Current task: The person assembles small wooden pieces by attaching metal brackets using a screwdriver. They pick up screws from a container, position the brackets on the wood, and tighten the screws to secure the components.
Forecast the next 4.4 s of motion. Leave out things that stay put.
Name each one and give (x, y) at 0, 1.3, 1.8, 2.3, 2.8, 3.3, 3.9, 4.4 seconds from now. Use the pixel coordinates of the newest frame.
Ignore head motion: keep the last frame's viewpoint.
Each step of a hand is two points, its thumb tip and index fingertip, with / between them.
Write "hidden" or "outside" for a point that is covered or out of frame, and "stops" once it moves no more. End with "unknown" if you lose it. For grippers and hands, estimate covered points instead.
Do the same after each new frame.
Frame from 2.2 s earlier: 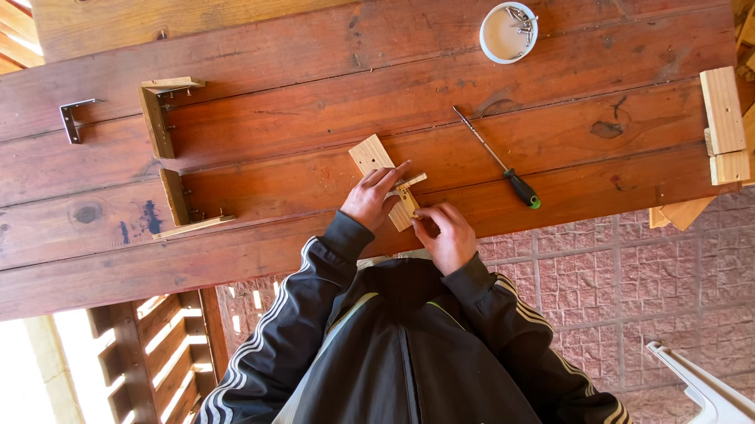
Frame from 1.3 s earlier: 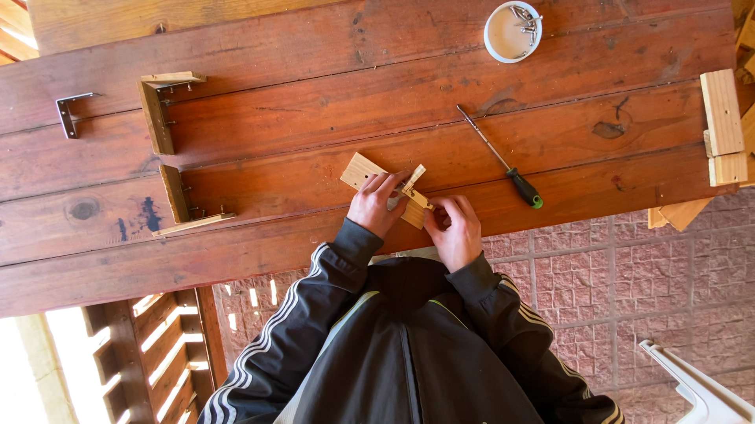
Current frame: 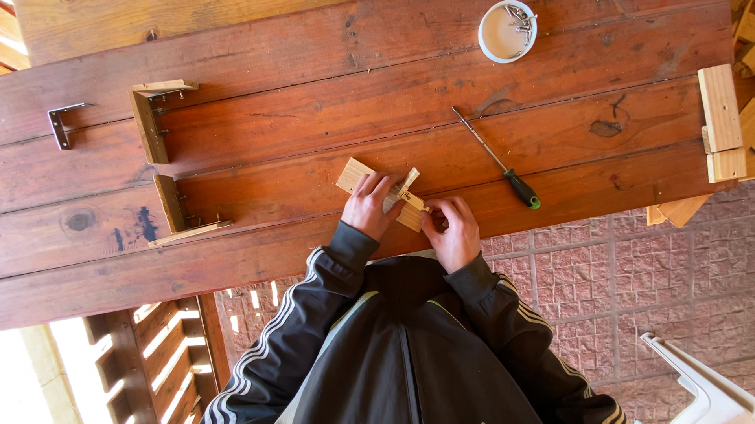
flat pine board with drilled holes: (381, 194) (402, 218) (420, 228) (417, 203) (423, 198) (388, 198) (377, 209) (375, 213)
metal L-bracket with small wood piece attached: (406, 192) (418, 191) (440, 181) (378, 184) (380, 186) (385, 214) (349, 235) (346, 238)
left hand: (401, 201)/(401, 177) (402, 247)/(392, 206) (408, 231)/(398, 187) (379, 203)/(354, 194) (385, 198)/(382, 163) (391, 222)/(377, 195) (360, 235)/(340, 220) (356, 240)/(334, 211)
right hand: (425, 213)/(427, 204) (394, 221)/(410, 221) (415, 209)/(433, 207) (405, 190)/(407, 182) (444, 180)/(440, 158) (423, 235)/(427, 203) (386, 223)/(377, 193) (375, 228)/(371, 215)

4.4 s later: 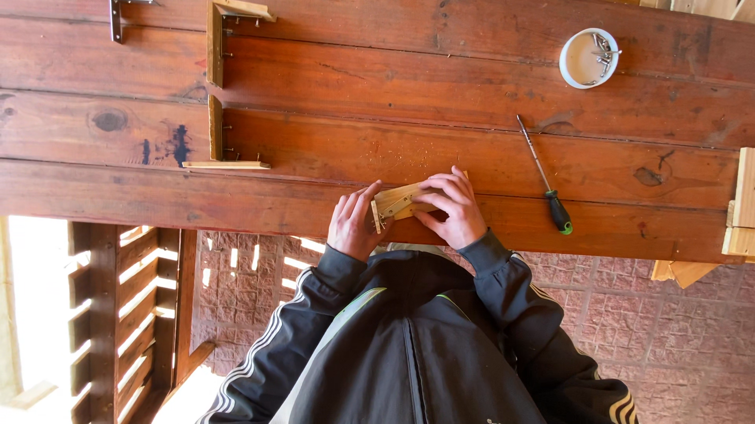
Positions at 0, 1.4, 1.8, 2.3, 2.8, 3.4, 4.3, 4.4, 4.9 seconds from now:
left hand: (391, 219)/(381, 184) (391, 229)/(383, 191) (391, 231)/(380, 190) (391, 257)/(385, 254) (390, 242)/(386, 233) (382, 235)/(385, 228) (383, 232)/(385, 229) (386, 234)/(385, 227) (382, 236)/(386, 222)
right hand: (413, 212)/(415, 198) (410, 218)/(411, 216) (410, 219)/(410, 217) (410, 220)/(411, 217) (409, 219)/(411, 218) (582, 142)/(582, 133) (606, 52)/(599, 49) (594, 57)/(596, 60) (603, 78)/(603, 76)

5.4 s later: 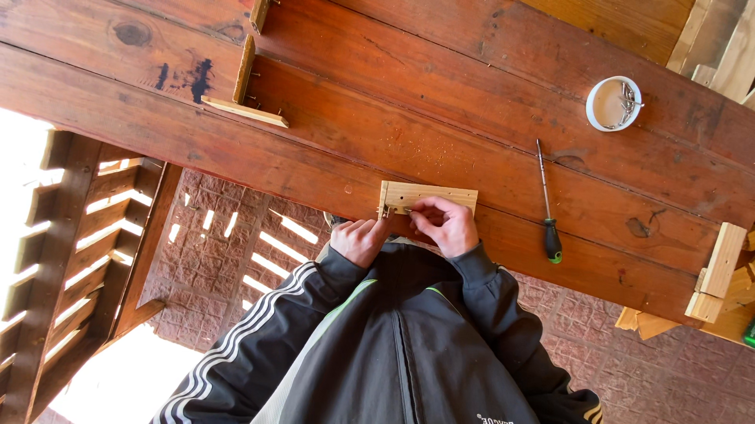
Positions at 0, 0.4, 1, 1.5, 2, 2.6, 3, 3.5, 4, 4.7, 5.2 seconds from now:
screwdriver with black and green handle: (547, 207) (547, 207) (547, 207) (547, 207) (547, 207) (547, 207) (547, 207) (557, 242) (463, 240) (444, 231) (435, 234)
left hand: (387, 224)/(381, 230) (385, 224)/(381, 231) (384, 224)/(382, 229) (384, 225)/(382, 229) (383, 224)/(381, 230) (384, 224)/(385, 225) (376, 223)/(385, 220) (375, 222)/(388, 215) (380, 224)/(384, 223) (381, 226)/(380, 231) (384, 225)/(384, 225)
right hand: (412, 216)/(413, 205) (401, 215)/(403, 207) (398, 213)/(395, 204) (396, 213)/(397, 214) (398, 216)/(397, 210) (406, 216)/(415, 215) (550, 235)/(592, 221) (594, 254)/(612, 261) (490, 244)/(508, 244) (462, 235)/(479, 236) (446, 240)/(463, 238)

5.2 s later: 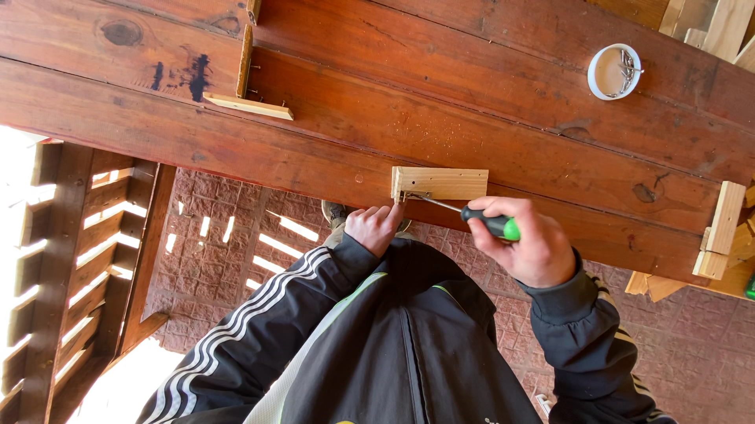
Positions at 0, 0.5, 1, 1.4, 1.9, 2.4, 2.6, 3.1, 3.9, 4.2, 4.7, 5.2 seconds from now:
screwdriver with black and green handle: (462, 212) (440, 210) (427, 210) (429, 204) (427, 203) (443, 195) (441, 194) (435, 196) (433, 197) (429, 195) (455, 188) (426, 194)
left hand: (396, 211)/(396, 212) (396, 209)/(396, 213) (398, 211)/(399, 215) (396, 211)/(397, 215) (394, 209)/(400, 204) (401, 206)/(398, 211) (400, 205)/(399, 210) (401, 206)/(401, 207) (400, 204)/(404, 199) (403, 204)/(398, 210) (405, 204)/(400, 209) (401, 197)/(405, 198)
right hand: (474, 217)/(491, 214) (440, 213)/(446, 209) (422, 235)/(426, 208) (439, 221)/(434, 216) (441, 221)/(432, 173) (428, 217)/(478, 203) (447, 212)/(444, 168) (454, 213)/(446, 200) (451, 199)/(441, 192) (443, 207)/(439, 199) (441, 190)/(471, 177) (470, 178)/(431, 182)

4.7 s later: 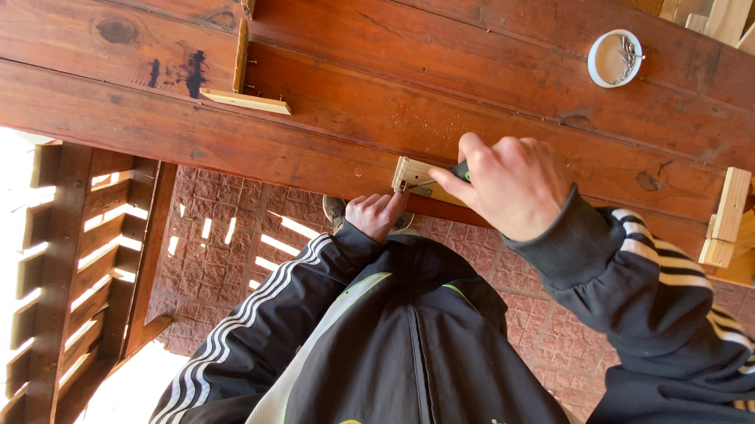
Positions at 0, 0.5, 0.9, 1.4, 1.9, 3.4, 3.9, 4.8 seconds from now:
screwdriver with black and green handle: (452, 174) (422, 181) (435, 181) (443, 183) (445, 175) (432, 177) (518, 148) (535, 157)
left hand: (403, 196)/(398, 201) (399, 190)/(403, 191) (402, 192)/(394, 205) (403, 191)/(400, 196) (401, 192)/(402, 193) (404, 190)/(397, 201) (404, 189)/(408, 184) (406, 193)/(423, 125)
right hand: (437, 177)/(468, 163) (466, 164)/(427, 170) (427, 201)/(449, 180) (451, 192)/(442, 181) (449, 185)/(453, 160) (430, 192)/(441, 178) (512, 162)/(533, 143) (446, 201)/(453, 182)

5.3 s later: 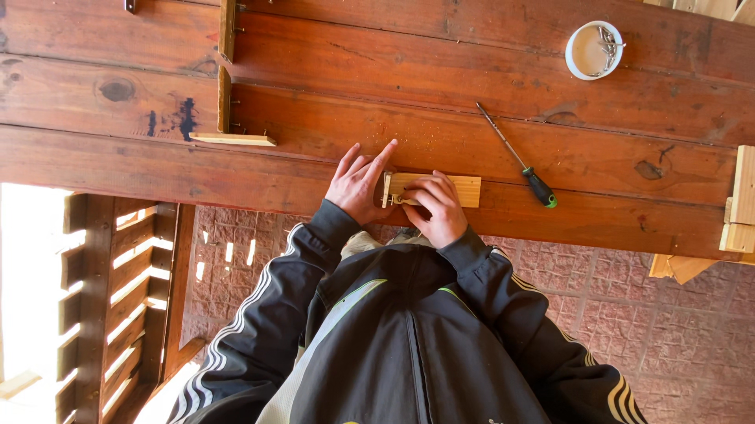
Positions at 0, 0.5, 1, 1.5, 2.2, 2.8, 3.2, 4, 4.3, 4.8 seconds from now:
small metal screw: hidden hidden hidden hidden hidden (537, 118) (456, 178) (413, 200) stops
left hand: (392, 210)/(393, 144) (392, 210)/(394, 148) (394, 213)/(388, 148) (393, 208)/(386, 152) (393, 209)/(389, 152) (403, 211)/(394, 145) (403, 209)/(398, 144) (402, 210)/(399, 145) (403, 210)/(397, 143) (408, 209)/(398, 143)
right hand: (402, 204)/(403, 196) (422, 206)/(421, 192) (614, 89)/(620, 80) (604, 63)/(602, 64) (613, 56)/(609, 56) (556, 95)/(564, 95) (462, 179)/(451, 168) (416, 199)/(414, 196) (412, 202)/(411, 200) (410, 202)/(423, 203)

